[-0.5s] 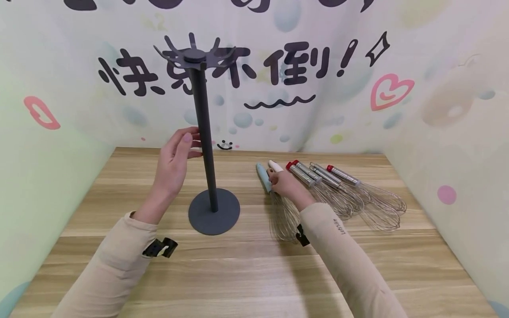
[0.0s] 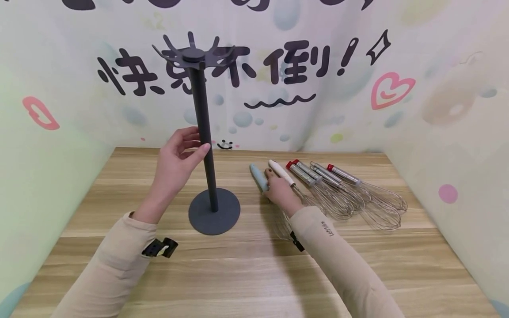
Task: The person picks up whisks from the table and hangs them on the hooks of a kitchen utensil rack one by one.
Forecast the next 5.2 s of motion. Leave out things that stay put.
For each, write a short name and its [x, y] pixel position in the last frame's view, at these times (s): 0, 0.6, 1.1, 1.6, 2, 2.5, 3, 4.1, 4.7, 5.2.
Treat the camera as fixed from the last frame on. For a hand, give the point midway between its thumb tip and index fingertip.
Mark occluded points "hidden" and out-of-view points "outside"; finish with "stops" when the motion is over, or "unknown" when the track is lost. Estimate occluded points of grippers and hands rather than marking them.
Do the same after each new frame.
light blue handled whisk: [265, 188] [264, 187] [271, 184] [273, 172] [279, 157] [274, 141] [268, 129] [264, 122] [259, 124] [244, 129]
left hand: [205, 137] [205, 138] [205, 137] [205, 137] [202, 122] stops
right hand: [264, 182] [265, 187] [266, 178] [267, 166] [273, 149] [272, 138] [264, 126] [261, 122] [256, 125] [242, 130]

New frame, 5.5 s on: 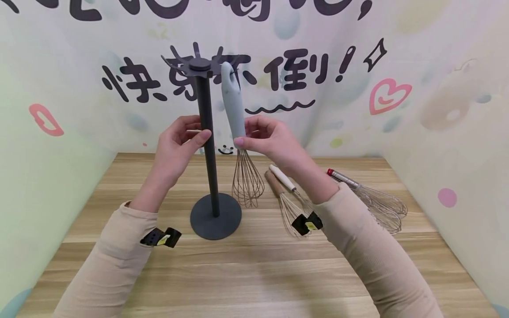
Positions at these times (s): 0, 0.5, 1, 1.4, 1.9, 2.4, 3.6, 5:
light blue handled whisk: [239, 137] [235, 137] [224, 138] stops
left hand: [207, 126] [201, 118] [200, 96] [206, 101] [207, 104] [207, 107] [204, 108] [203, 108]
right hand: [237, 136] [234, 136] [237, 137] [246, 143] [266, 159] [274, 171] [277, 188] [278, 187]

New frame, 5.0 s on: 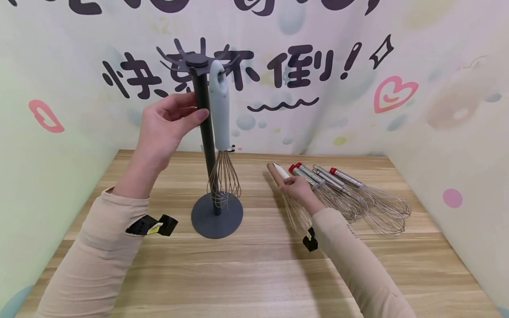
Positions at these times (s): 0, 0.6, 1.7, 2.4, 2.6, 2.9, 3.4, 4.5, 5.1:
wooden handled whisk: [284, 191] [288, 170] [282, 145] [282, 138] [282, 138] [281, 136] [275, 131] [257, 125] [254, 125]
left hand: [206, 105] [205, 105] [203, 105] [203, 104] [202, 103] [201, 104] [196, 101] [188, 90] [186, 91]
right hand: [280, 186] [284, 159] [280, 136] [277, 128] [277, 127] [276, 125] [270, 121] [251, 113] [246, 113]

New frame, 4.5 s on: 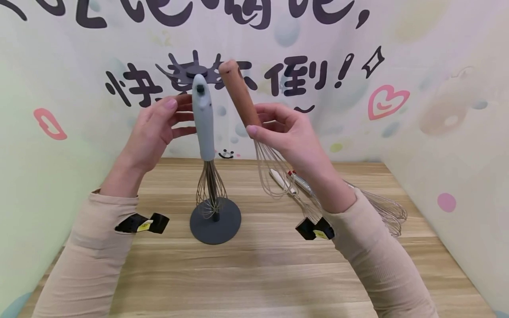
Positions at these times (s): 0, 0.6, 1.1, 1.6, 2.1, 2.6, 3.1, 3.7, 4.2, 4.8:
wooden handled whisk: [254, 131] [252, 131] [246, 134] [239, 135] [238, 136] stops
left hand: [190, 99] [188, 100] [184, 95] [146, 71] [166, 74] [170, 76] [176, 78] stops
right hand: [249, 120] [244, 120] [240, 125] [236, 129] [236, 130] [252, 121] [275, 138] [287, 161] [292, 179] [290, 185]

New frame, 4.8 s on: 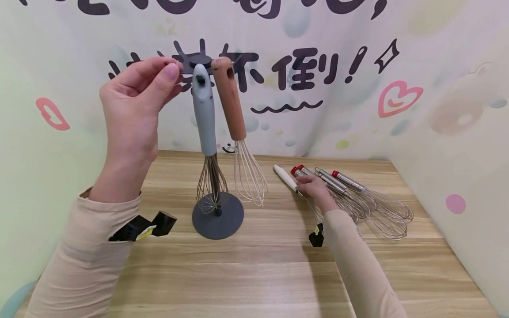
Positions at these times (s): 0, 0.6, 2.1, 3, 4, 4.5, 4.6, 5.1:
white handled whisk: [297, 189] [295, 188] [295, 174] [281, 155] [284, 141] [281, 134] [280, 132] [274, 129]
left hand: [177, 66] [175, 67] [165, 61] [166, 58] [166, 56] [160, 53] [159, 52] [156, 50]
right hand: [295, 183] [292, 185] [290, 168] [276, 148] [280, 132] [274, 126] [273, 125] [266, 123]

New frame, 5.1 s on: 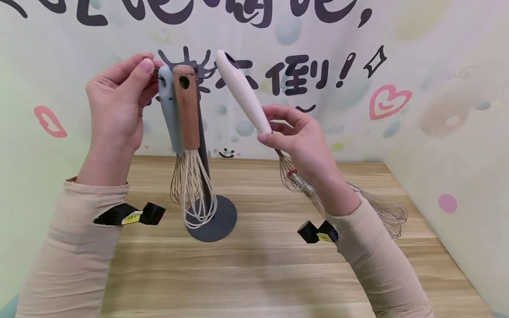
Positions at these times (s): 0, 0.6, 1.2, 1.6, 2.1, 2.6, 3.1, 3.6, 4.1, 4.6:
white handled whisk: [264, 129] [262, 129] [257, 133] [252, 133] [246, 135] [235, 137] [231, 138] [219, 141] stops
left hand: [152, 58] [149, 57] [151, 58] [150, 59] [151, 59] [146, 56] [141, 63] [150, 70] [160, 75] [159, 74]
right hand: [259, 125] [257, 125] [252, 129] [247, 131] [243, 131] [235, 134] [231, 137] [235, 139] [259, 133] [287, 148]

